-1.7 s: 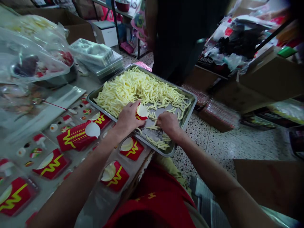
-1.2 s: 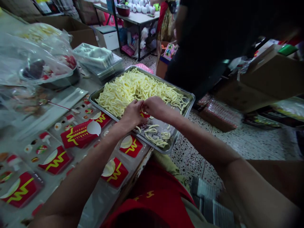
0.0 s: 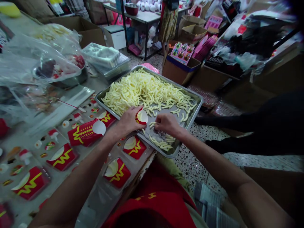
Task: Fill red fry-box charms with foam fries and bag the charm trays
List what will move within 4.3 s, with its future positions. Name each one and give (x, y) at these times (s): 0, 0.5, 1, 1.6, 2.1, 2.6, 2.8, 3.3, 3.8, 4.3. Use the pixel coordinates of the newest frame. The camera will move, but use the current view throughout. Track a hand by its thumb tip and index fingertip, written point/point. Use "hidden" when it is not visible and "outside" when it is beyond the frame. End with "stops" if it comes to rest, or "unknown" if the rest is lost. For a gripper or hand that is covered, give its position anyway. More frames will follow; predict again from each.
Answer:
red fry box: (142, 118) (128, 119) (91, 195) (92, 200) stops
red fry box: hidden hidden hidden hidden (90, 127) (111, 124) (120, 122) (124, 118) (130, 121) (148, 123)
left hand: (145, 125)/(144, 106) (134, 126)/(126, 107) outside/(36, 207) (87, 204)/(70, 177) (97, 135)/(93, 119) (119, 129)/(109, 109) (124, 128)/(117, 105) (134, 123)/(124, 102) (136, 128)/(131, 105) (147, 126)/(148, 115)
right hand: (157, 124)/(157, 124) (129, 123)/(128, 127) (90, 196)/(83, 200) (89, 153)/(91, 153) (98, 125)/(101, 127) (143, 110)/(143, 111) (151, 117)/(150, 118) (161, 121)/(157, 113) (159, 125)/(157, 114) (158, 123)/(156, 121)

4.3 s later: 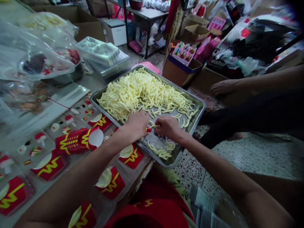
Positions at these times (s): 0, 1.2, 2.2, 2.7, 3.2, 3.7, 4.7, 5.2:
red fry box: (148, 129) (141, 122) (140, 125) (148, 125) (155, 119) (149, 119) outside outside
left hand: (146, 132)/(148, 120) (144, 130)/(145, 108) (142, 132)/(142, 117) (150, 130)/(153, 115) (161, 129)/(161, 109) (154, 128)/(151, 107) (47, 215)/outside outside
right hand: (158, 128)/(156, 126) (154, 117)/(152, 116) (154, 122)/(152, 121) (150, 124)/(149, 122) (177, 117)/(174, 114) (163, 115)/(163, 117) outside outside

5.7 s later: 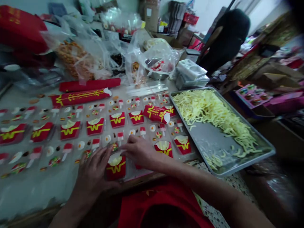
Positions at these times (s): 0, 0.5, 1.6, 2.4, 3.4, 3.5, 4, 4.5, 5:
red fry box: hidden hidden (206, 113) (203, 109) (214, 115) (214, 113) (203, 108) (207, 122) (216, 113)
left hand: (121, 178)/(112, 146) (169, 117)/(177, 104) (200, 124)/(196, 102) (198, 120)/(193, 103) (205, 121)/(213, 110) (207, 121)/(216, 107) (199, 118)/(201, 102) (198, 127)/(205, 119) (211, 121)/(217, 108)
right hand: (128, 148)/(126, 146) (168, 113)/(167, 115) (215, 130)/(215, 122) (223, 134)/(221, 134) (212, 117)/(208, 120) (212, 116)/(206, 119) (197, 135)/(196, 135) (210, 122)/(205, 122) (217, 113)/(212, 112)

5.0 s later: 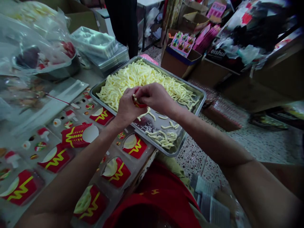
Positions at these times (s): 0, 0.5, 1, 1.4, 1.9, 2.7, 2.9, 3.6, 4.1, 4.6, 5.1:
red fry box: (139, 101) (135, 104) (133, 115) (118, 123) hidden outside outside hidden hidden hidden hidden
red fry box: hidden hidden hidden hidden hidden hidden hidden (80, 138) (98, 129) (111, 127) (116, 125)
short stack of red fry boxes: (80, 136) (80, 136) (80, 136) (80, 136) (80, 136) (80, 136) (78, 140) (72, 140) (69, 140) stops
left hand: (144, 108)/(142, 90) (141, 112)/(136, 93) (136, 122)/(134, 105) (126, 127)/(121, 107) unknown
right hand: (142, 99)/(137, 99) (164, 118)/(164, 117) (153, 120)/(152, 118) (121, 122)/(118, 126) outside outside (65, 153)/(78, 150) (78, 137)/(85, 140) (134, 114)/(127, 114) (151, 108)/(148, 109) (148, 119)/(147, 119)

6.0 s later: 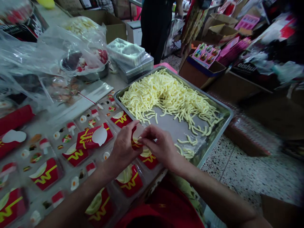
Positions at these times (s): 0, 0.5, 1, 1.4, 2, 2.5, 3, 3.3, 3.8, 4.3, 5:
red fry box: (137, 139) (133, 133) (131, 136) (134, 130) (162, 119) (170, 114) (155, 98) (159, 107) (168, 124) (175, 120) (147, 119)
left hand: (140, 143)/(139, 123) (136, 140)/(130, 117) (133, 143)/(129, 120) (134, 138)/(135, 114) (162, 126)/(162, 109) (174, 119)/(173, 100) (163, 106)/(159, 87) (165, 117)/(162, 96) (172, 130)/(173, 112) (178, 123)/(180, 105) (160, 129)/(152, 107)
right hand: (142, 141)/(141, 138) (146, 119)/(145, 120) (149, 122)/(152, 115) (152, 121)/(152, 120) (167, 121)/(162, 121) (173, 113)/(168, 109) (189, 104)/(190, 103) (187, 122)/(187, 121) (189, 122)/(185, 114) (179, 116)/(177, 119) (184, 146)/(176, 143)

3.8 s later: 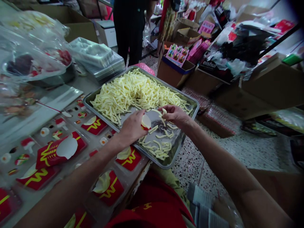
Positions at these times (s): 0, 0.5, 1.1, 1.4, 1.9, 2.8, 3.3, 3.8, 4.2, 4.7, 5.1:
red fry box: (145, 123) (152, 118) (122, 122) (115, 126) (106, 139) outside outside outside outside hidden hidden
short stack of red fry boxes: (57, 151) (57, 151) (57, 151) (57, 151) (57, 151) (57, 151) (57, 151) (57, 151) (57, 151) outside outside
left hand: (148, 128)/(147, 110) (152, 120)/(152, 103) (133, 129)/(122, 109) (128, 134)/(115, 112) (121, 147)/(103, 125) outside unknown
right hand: (161, 117)/(158, 110) (150, 114)/(149, 116) (161, 141)/(153, 140) (185, 128)/(182, 132) (155, 143)/(149, 146) outside unknown

